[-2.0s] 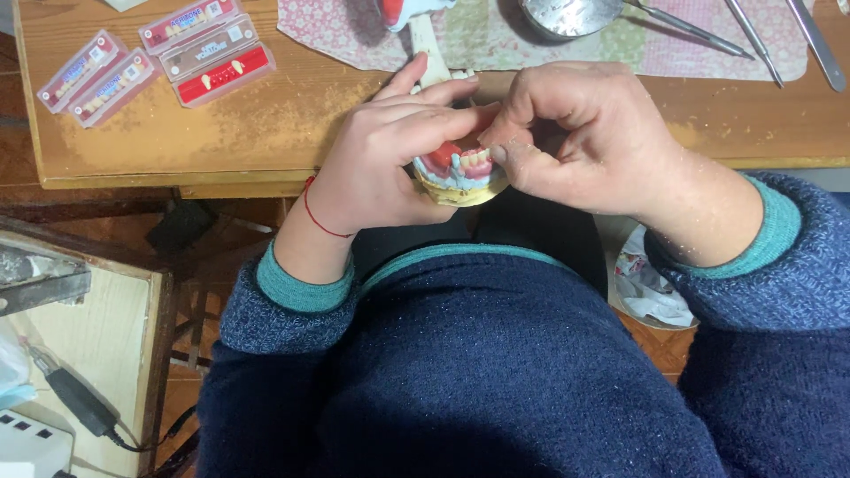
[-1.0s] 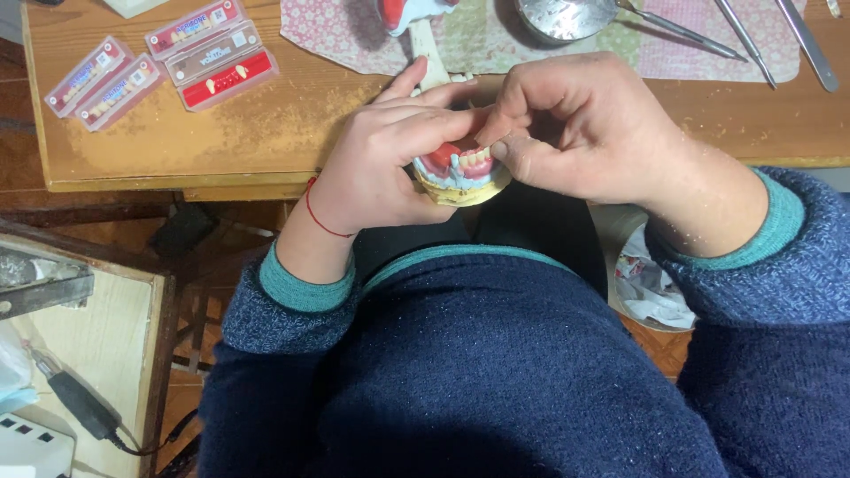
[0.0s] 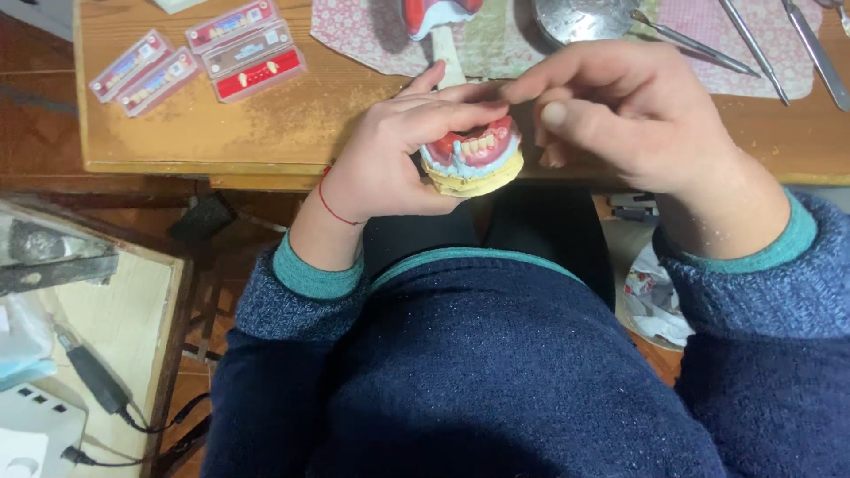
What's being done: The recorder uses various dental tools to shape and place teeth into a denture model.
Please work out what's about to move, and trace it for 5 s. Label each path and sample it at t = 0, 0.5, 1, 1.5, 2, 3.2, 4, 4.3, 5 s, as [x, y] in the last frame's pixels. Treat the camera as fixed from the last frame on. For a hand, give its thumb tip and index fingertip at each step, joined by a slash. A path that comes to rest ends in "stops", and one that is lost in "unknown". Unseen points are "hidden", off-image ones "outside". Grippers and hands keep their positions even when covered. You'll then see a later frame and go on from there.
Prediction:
metal wax spatula: [693, 45] [674, 48] [720, 17] [698, 18] [698, 21] [682, 52] [590, 163] [589, 163] [569, 185]
left hand: [467, 192]/[498, 120] [455, 189]/[493, 119] [468, 187]/[491, 126] [473, 185]/[488, 102] [470, 185]/[491, 103] [457, 197]/[486, 120] stops
right hand: [550, 109]/[517, 95] [702, 80]/[708, 69] [675, 77]/[718, 14] [698, 6]/[670, 8] [702, 3]/[672, 11] [671, 28]/[643, 7] [528, 154]/[569, 155] [529, 156]/[566, 156] [516, 170]/[557, 168]

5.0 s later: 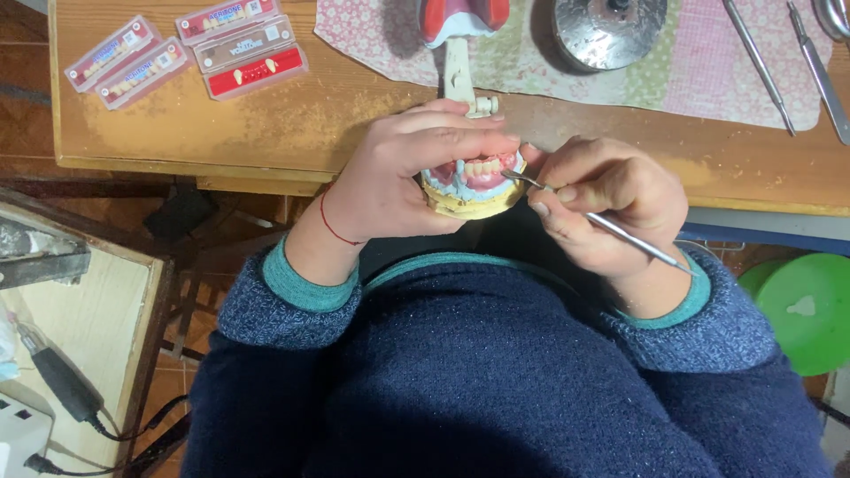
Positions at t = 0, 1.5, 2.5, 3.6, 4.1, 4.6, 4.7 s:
metal wax spatula: [598, 220] [602, 219] [587, 148] [796, 117] [828, 55] outside outside
left hand: [479, 205]/[509, 146] [476, 208]/[507, 142] [486, 211]/[465, 134] [472, 209]/[498, 141] [470, 210]/[501, 141] [478, 209]/[510, 132] [483, 206]/[514, 130]
right hand: [538, 197]/[581, 198] [531, 172]/[579, 190] [522, 154]/[575, 130] [714, 61]/[787, 65] unknown

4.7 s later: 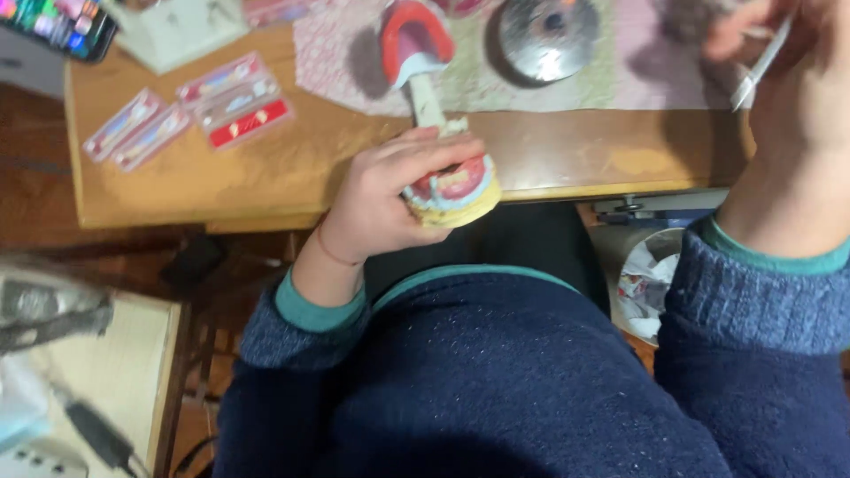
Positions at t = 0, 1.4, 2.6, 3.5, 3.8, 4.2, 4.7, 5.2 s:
denture model on hinged articulator: [452, 187] [480, 177] [412, 197] [412, 197] [412, 197] [412, 197] [412, 197] hidden
metal wax spatula: [780, 37] [667, 37] [595, 66] [595, 66] [595, 66] [595, 66] hidden hidden
corded rotary dental handpiece: [93, 428] [93, 428] [93, 428] [93, 428] [93, 428] [93, 428] [93, 428] [73, 429]
left hand: [459, 218]/[474, 147] [489, 184]/[514, 121] [277, 123]/[244, 106] [272, 123]/[255, 120] [265, 151]/[239, 151] [254, 341]/[242, 343] [217, 419]/[209, 420] [125, 404]/[130, 408]
right hand: [815, 5]/[767, 25] [712, 80]/[695, 64] [275, 221]/[287, 166] [278, 221]/[289, 166] [282, 204]/[278, 163] [287, 299]/[292, 307] [249, 365]/[266, 362] [224, 363]/[230, 342]

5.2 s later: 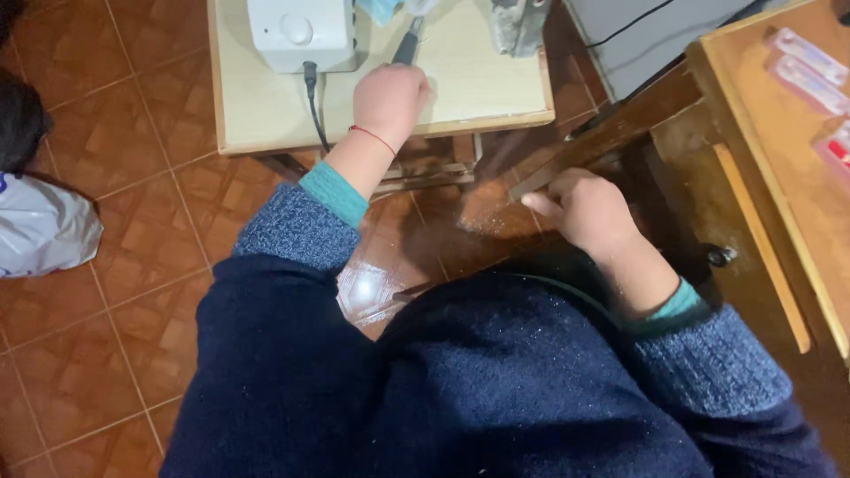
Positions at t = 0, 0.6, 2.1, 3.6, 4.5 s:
corded rotary dental handpiece: [405, 50] [531, 176] [567, 207] [538, 227] [535, 227]
left hand: [424, 87]/[417, 92] [465, 195]/[463, 188] [518, 218]/[518, 195] [520, 233]/[509, 221] [515, 231]/[505, 221]
right hand: [528, 197]/[541, 194] [527, 143]/[508, 161] [526, 201]/[523, 205] [500, 238]/[526, 233] [498, 232]/[529, 230]

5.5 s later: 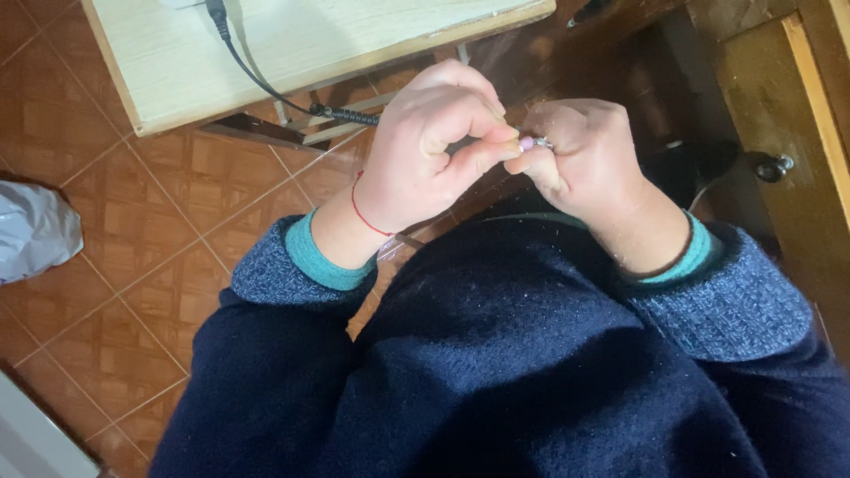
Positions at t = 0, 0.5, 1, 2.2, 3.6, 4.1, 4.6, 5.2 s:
left hand: [516, 147]/[500, 141] [514, 143]/[500, 139] [523, 152]/[507, 143] [523, 157]/[500, 151] [526, 164]/[509, 156] [531, 170]/[511, 158] [529, 163]/[513, 154] [527, 162]/[509, 153]
right hand: [497, 157]/[530, 140] [496, 155]/[534, 139] [503, 161]/[514, 155] [501, 158]/[533, 157] [509, 172]/[533, 162] [509, 173]/[524, 166] [510, 163]/[537, 162] [511, 168]/[538, 157]

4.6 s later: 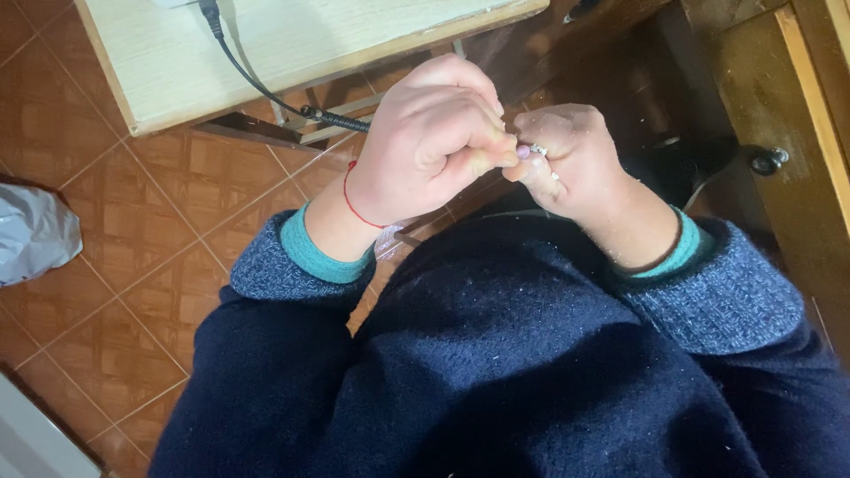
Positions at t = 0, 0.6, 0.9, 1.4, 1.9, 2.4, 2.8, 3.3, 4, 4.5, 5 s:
corded rotary dental handpiece: [538, 150] [539, 148] [535, 153] [576, 131] [563, 129] [567, 121] [562, 118] [559, 126] [585, 96] [566, 135] [303, 1]
left hand: [514, 160]/[497, 151] [511, 159]/[493, 151] [512, 165]/[493, 157] [507, 143]/[498, 127] [508, 135]/[503, 116] [510, 126]/[498, 119] [507, 129]/[501, 120] [324, 26]/[322, 22] [302, 35]/[308, 32] [495, 246]/[494, 236] [326, 60]/[322, 55]
right hand: [498, 161]/[527, 160] [499, 167]/[527, 154] [491, 171]/[526, 155] [518, 138]/[514, 129] [512, 123]/[505, 122] [515, 117]/[507, 118] [515, 122]/[512, 125] [514, 105]/[535, 87] [533, 80]/[577, 40] [522, 155]/outside [579, 196]/[581, 124]

